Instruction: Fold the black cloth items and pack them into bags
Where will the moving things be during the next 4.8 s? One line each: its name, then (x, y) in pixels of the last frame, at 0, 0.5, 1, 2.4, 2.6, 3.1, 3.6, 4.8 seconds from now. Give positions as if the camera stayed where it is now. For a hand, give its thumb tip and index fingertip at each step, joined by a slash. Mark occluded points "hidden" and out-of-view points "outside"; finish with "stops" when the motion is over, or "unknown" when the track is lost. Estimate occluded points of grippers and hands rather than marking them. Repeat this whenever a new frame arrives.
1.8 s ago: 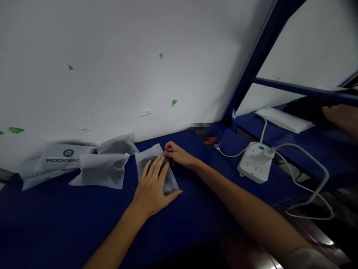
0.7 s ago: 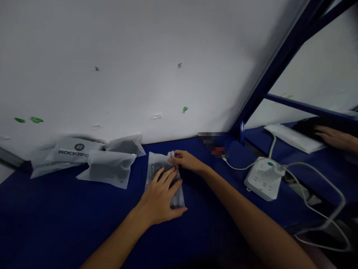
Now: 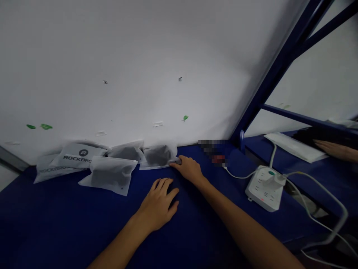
left hand: (176, 201)/(180, 191) (177, 201)/(180, 190) (160, 181)/(162, 175) (158, 182)/(161, 178) stops
right hand: (169, 163)/(176, 162) (181, 150)/(185, 156) (180, 154)/(186, 160) (180, 157)/(185, 164) (179, 157)/(184, 164) (177, 161)/(179, 166) (177, 159)/(180, 165) (178, 160)/(178, 153)

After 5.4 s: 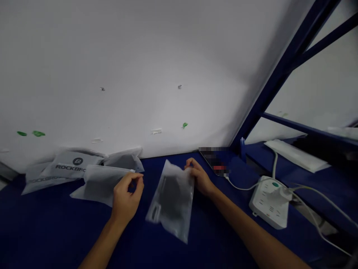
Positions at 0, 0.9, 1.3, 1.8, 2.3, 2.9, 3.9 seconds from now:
frosted zip bag with barcode label: (172, 200) (155, 258) (151, 240) (134, 211) (143, 228) (143, 231) (151, 236)
left hand: (142, 179)/(143, 178) (154, 192)/(157, 200) (144, 184)/(149, 191) (120, 171)/(123, 172) (138, 177)/(143, 178) (139, 178)/(144, 176) (143, 179)/(147, 177)
right hand: (188, 172)/(188, 167) (156, 199)/(159, 198) (157, 202)/(163, 210) (158, 212)/(166, 218) (157, 205)/(158, 209) (161, 214)/(149, 202) (161, 209)/(157, 205)

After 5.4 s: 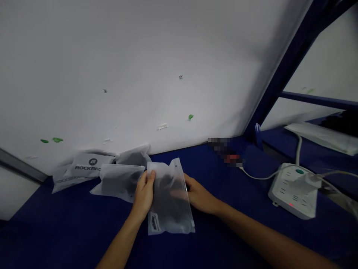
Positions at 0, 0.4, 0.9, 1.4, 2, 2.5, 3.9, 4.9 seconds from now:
frosted zip bag with barcode label: (169, 199) (169, 202) (171, 215) (164, 222) (156, 234) stops
black cloth item: (169, 202) (192, 161) (187, 169) (184, 177) (178, 191) (171, 182) (175, 181) (181, 176)
left hand: (153, 170)/(155, 170) (153, 174)/(153, 174) (173, 191)/(174, 175) (176, 201)/(169, 181) (173, 198)/(175, 180) (158, 173)/(157, 179) (149, 169)/(152, 171) (149, 181)/(152, 169)
right hand: (173, 192)/(168, 181) (199, 153)/(198, 152) (189, 163)/(188, 158) (182, 178)/(182, 167) (181, 210)/(169, 179) (186, 184)/(180, 176) (200, 166)/(193, 158) (177, 196)/(171, 181)

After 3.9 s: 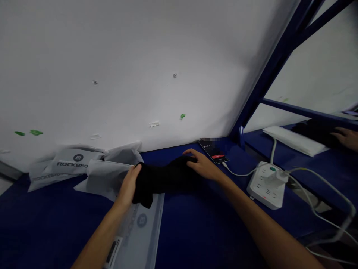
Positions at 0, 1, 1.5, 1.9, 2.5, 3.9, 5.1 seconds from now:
frosted zip bag: (102, 179) (102, 179) (102, 179) (102, 179) (102, 179) (102, 180) (149, 173)
black cloth item: (165, 178) (173, 173) (172, 171) (169, 171) (172, 167) (201, 170) (203, 169)
left hand: (139, 166)/(142, 167) (139, 178)/(143, 166) (158, 183)/(161, 178) (164, 194)/(162, 173) (169, 203)/(171, 189) (147, 183)/(146, 174) (157, 185)/(166, 184)
right hand: (189, 163)/(183, 156) (166, 192)/(161, 178) (173, 184)/(166, 173) (177, 176)/(169, 169) (177, 170)/(176, 159) (174, 169)/(170, 169) (167, 177)/(171, 187)

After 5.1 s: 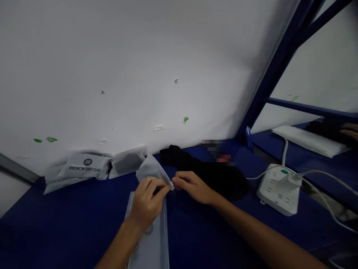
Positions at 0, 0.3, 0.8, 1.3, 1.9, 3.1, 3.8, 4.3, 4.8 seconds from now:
frosted zip bag: (153, 176) (150, 176) (149, 177) (159, 185) (176, 206) (165, 186) (170, 180) (158, 184) (157, 204)
black cloth item: hidden hidden hidden hidden hidden hidden (167, 184) (187, 181) (201, 173)
left hand: (162, 188)/(170, 188) (172, 193)/(171, 193) (167, 190)/(170, 192) (178, 204)/(180, 208) (207, 253)/(203, 258) (158, 182)/(157, 180) (153, 172)/(155, 177) (145, 168)/(145, 176) unknown
right hand: (172, 180)/(176, 190) (171, 185)/(176, 196) (172, 186)/(180, 196) (171, 180)/(178, 190) (177, 167)/(183, 176) (172, 187)/(172, 193) (170, 184)/(167, 179) (182, 174)/(181, 174) (204, 154)/(192, 155)

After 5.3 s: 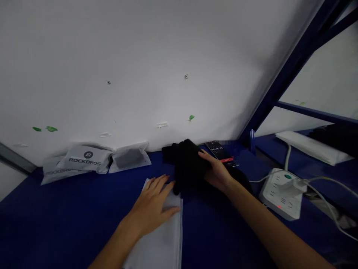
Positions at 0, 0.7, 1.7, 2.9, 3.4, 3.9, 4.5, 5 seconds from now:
frosted zip bag with barcode label: (180, 235) (180, 235) (180, 235) (180, 235) (180, 235) (111, 267) (125, 238) (125, 238)
frosted zip bag: (158, 232) (157, 226) (130, 223) (113, 223) (112, 222) (110, 221) (114, 226) (114, 226)
black cloth item: (189, 164) (184, 166) (199, 186) (183, 151) (181, 154) stops
left hand: (177, 207)/(176, 183) (187, 235)/(184, 200) (156, 209)/(172, 195) (160, 197)/(165, 182) unknown
right hand: (199, 152)/(192, 151) (188, 178)/(180, 163) (185, 178)/(183, 161) (180, 170)/(174, 163) (179, 174)/(177, 166) (179, 175)/(177, 169) (173, 168)/(174, 162) (159, 174)/(158, 174)

